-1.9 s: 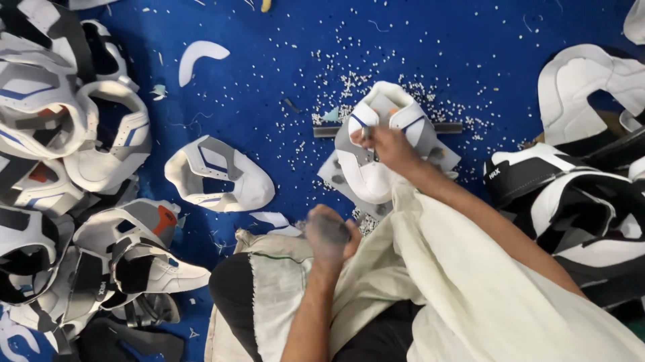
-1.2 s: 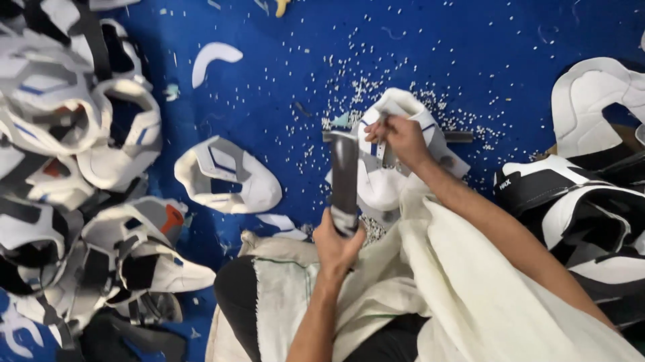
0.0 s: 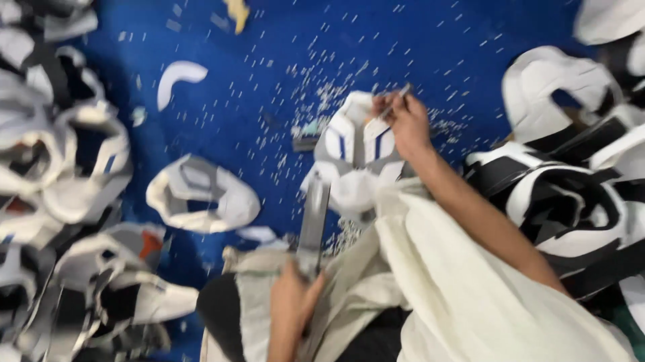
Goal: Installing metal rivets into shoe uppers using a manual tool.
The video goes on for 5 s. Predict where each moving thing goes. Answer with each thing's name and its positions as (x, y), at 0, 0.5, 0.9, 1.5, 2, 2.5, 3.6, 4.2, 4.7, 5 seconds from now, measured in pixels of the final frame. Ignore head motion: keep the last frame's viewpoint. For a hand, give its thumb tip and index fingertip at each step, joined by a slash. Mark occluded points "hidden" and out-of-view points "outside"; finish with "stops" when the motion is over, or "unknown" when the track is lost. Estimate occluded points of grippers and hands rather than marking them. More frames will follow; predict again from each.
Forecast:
flat metal striking bar with taped grip: (313, 223) (327, 232) (327, 232) (327, 232) (327, 232) (327, 232) (310, 212) (333, 200) (341, 193) (295, 273)
thin metal punch: (395, 103) (598, 62) (586, 87) (388, 70) (393, 164) (365, 148) (365, 135) (367, 147) (365, 146) (363, 132)
white and grey shoe upper with blue stripes: (358, 156) (370, 137) hidden hidden hidden hidden hidden hidden hidden hidden
black and white shoe upper: (559, 99) (563, 94) (486, 86) (347, 75) (357, 148) stops
left hand: (325, 268)/(298, 262) (347, 145)/(325, 140) (292, 161)/(271, 153) (319, 109)/(323, 84) (351, 214)/(360, 191) (328, 280)/(305, 242) (338, 252)/(320, 241) (352, 236)/(333, 226) (356, 233)/(338, 225) (347, 232)/(326, 217)
right hand: (389, 100)/(383, 101) (577, 73)/(609, 51) (554, 85)/(559, 76) (377, 88)/(366, 61) (393, 172)/(381, 163) (361, 150)/(359, 153) (364, 138)/(360, 142) (364, 149)/(360, 147) (363, 147)/(357, 144) (364, 135)/(355, 133)

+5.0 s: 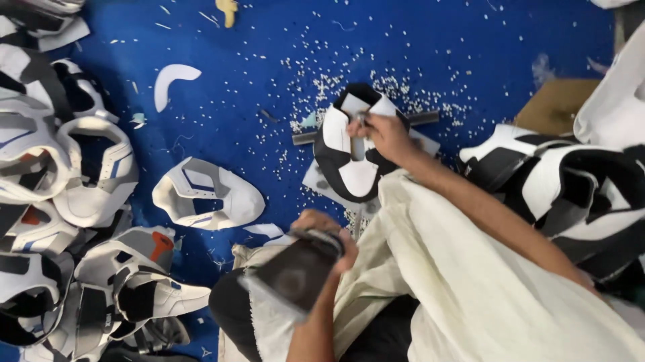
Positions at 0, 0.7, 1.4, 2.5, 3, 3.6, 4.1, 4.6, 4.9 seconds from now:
flat metal striking bar with taped grip: (297, 269) (344, 177) (335, 181) (228, 332) (281, 210) (281, 252) (282, 246) (274, 227) (321, 176)
thin metal punch: (361, 122) (360, 129) (380, 96) (341, 131) (342, 122) (342, 114) (341, 108) (338, 99) (338, 120)
left hand: (348, 226)/(325, 212) (357, 215)/(333, 197) (353, 224)/(333, 215) (325, 268)/(293, 260) (332, 240)/(306, 232) (332, 237)/(309, 232) (329, 234)/(301, 223) (321, 239)/(280, 230) (331, 222)/(311, 213)
right hand: (362, 125)/(353, 124) (361, 124)/(353, 118) (371, 102)/(366, 101) (339, 134)/(335, 138) (340, 126)/(335, 132) (338, 121)/(335, 122) (335, 113)/(332, 115) (333, 99)/(332, 103) (337, 122)/(333, 114)

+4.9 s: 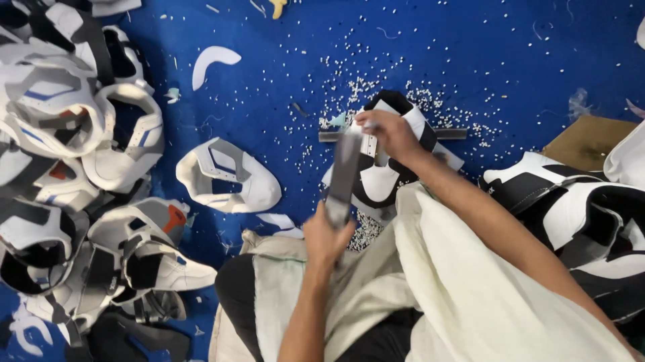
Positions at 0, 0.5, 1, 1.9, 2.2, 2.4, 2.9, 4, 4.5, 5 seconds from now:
flat metal striking bar with taped grip: (344, 179) (348, 229) (348, 229) (348, 229) (348, 229) (348, 229) (348, 229) (348, 229) (337, 217) (345, 199)
thin metal punch: (369, 127) (475, 126) (505, 125) (570, 123) (496, 112) (478, 99) (418, 53) (389, 147) (387, 155) (400, 132)
black and white shoe upper: (597, 229) (597, 229) (597, 229) (597, 229) (527, 62) (358, 120) (378, 56) (382, 146) stops
left hand: (349, 225)/(330, 213) (345, 195)/(319, 185) (258, 177)/(259, 173) (345, 209)/(342, 203) (356, 207)/(348, 195) (361, 172)/(328, 147) (343, 94)/(347, 70) (347, 271)/(327, 234) (342, 278)/(311, 231) (362, 237)/(342, 227)
right hand: (368, 129)/(364, 121) (475, 122)/(465, 120) (560, 175)/(566, 165) (548, 122)/(543, 122) (491, 114)/(474, 107) (418, 179)/(412, 180) (402, 79)/(394, 43) (385, 150)/(383, 150) (384, 162)/(374, 151) (391, 138)/(388, 142)

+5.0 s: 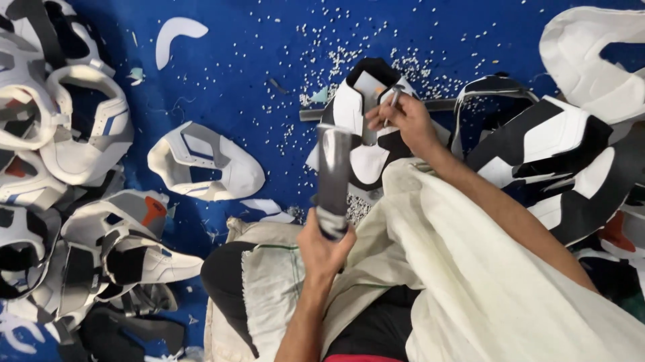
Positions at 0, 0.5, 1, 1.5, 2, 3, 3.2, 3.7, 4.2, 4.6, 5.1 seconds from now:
flat metal striking bar with taped grip: (333, 181) (336, 223) (346, 209) (361, 160) (350, 189) (302, 189) (216, 327) (303, 184) (338, 163) (311, 256) (311, 204)
thin metal punch: (391, 106) (377, 133) (379, 118) (380, 114) (381, 108) (353, 116) (351, 120) (356, 104) (354, 109) (351, 113) (354, 107)
left hand: (351, 223)/(330, 212) (357, 222)/(342, 218) (364, 216)/(343, 198) (361, 204)/(338, 191) (365, 206)/(340, 190) (338, 227)/(313, 216) (329, 274)/(290, 254) (336, 223)/(312, 210) (343, 214)/(322, 200) (343, 214)/(322, 205) (348, 201)/(325, 189)
right hand: (380, 113)/(377, 118) (373, 135)/(362, 123) (376, 120)/(368, 119) (386, 115)/(372, 108) (374, 112)/(370, 100) (352, 118)/(349, 120) (349, 126)/(346, 128) (352, 110)/(347, 113) (351, 132)/(341, 126) (350, 119)/(343, 116) (351, 111)/(343, 107)

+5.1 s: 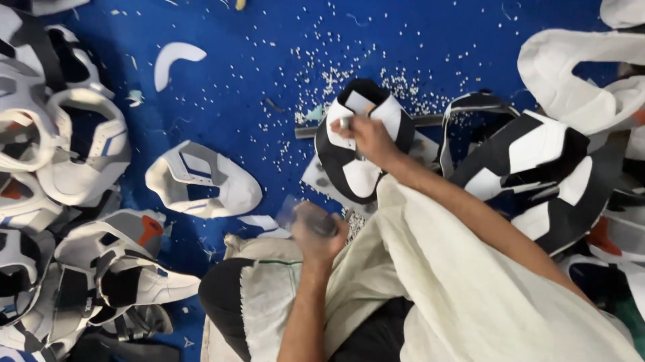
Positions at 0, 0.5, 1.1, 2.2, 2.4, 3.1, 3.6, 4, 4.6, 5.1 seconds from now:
flat metal striking bar with taped grip: (307, 218) (309, 230) (325, 158) (330, 228) (330, 228) (330, 228) (330, 228) (330, 228) (294, 269) (302, 217)
thin metal punch: (346, 125) (341, 118) (339, 115) hidden hidden hidden (396, 127) (368, 139) (364, 151) (366, 136)
black and white shoe upper: (363, 140) (363, 140) (363, 140) (256, 42) hidden hidden hidden hidden hidden hidden
black and white shoe upper: (519, 161) (519, 161) (519, 161) (434, 84) (330, 167) (361, 145) (358, 140) stops
left hand: (343, 214)/(321, 204) (340, 215)/(316, 207) (337, 212)/(314, 207) (264, 118)/(249, 111) (314, 157)/(289, 144) (333, 186)/(348, 165) (355, 214)/(363, 191) (320, 276)/(300, 240) (351, 253)/(324, 238) (339, 251)/(318, 238)
right hand: (343, 129)/(335, 125) (342, 124)/(335, 122) (343, 119)/(335, 112) (428, 154)/(415, 146) (397, 192)/(381, 192) (402, 172)/(374, 156) (390, 143)/(381, 138) (363, 147)/(362, 148) (359, 154)/(350, 145) (364, 132)/(364, 137)

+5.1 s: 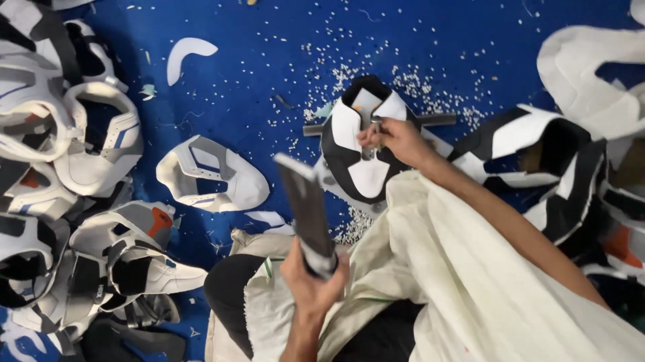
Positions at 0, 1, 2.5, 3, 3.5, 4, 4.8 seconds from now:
flat metal striking bar with taped grip: (306, 213) (348, 178) (351, 178) (293, 210) (334, 191) (265, 324) (331, 185)
thin metal punch: (377, 133) (381, 120) (379, 118) (356, 136) (355, 133) (354, 130) (360, 130)
left hand: (343, 249)/(323, 234) (363, 221)/(342, 214) (355, 200)/(343, 198) (335, 252)/(314, 238) (349, 235)/(329, 220) (339, 275)/(314, 259) (348, 226)/(328, 220)
right hand: (375, 129)/(374, 133) (378, 126)/(371, 122) (378, 108)/(369, 101) (352, 136)/(351, 139) (356, 149)/(348, 147) (352, 139)/(346, 139) (354, 128)/(347, 125)

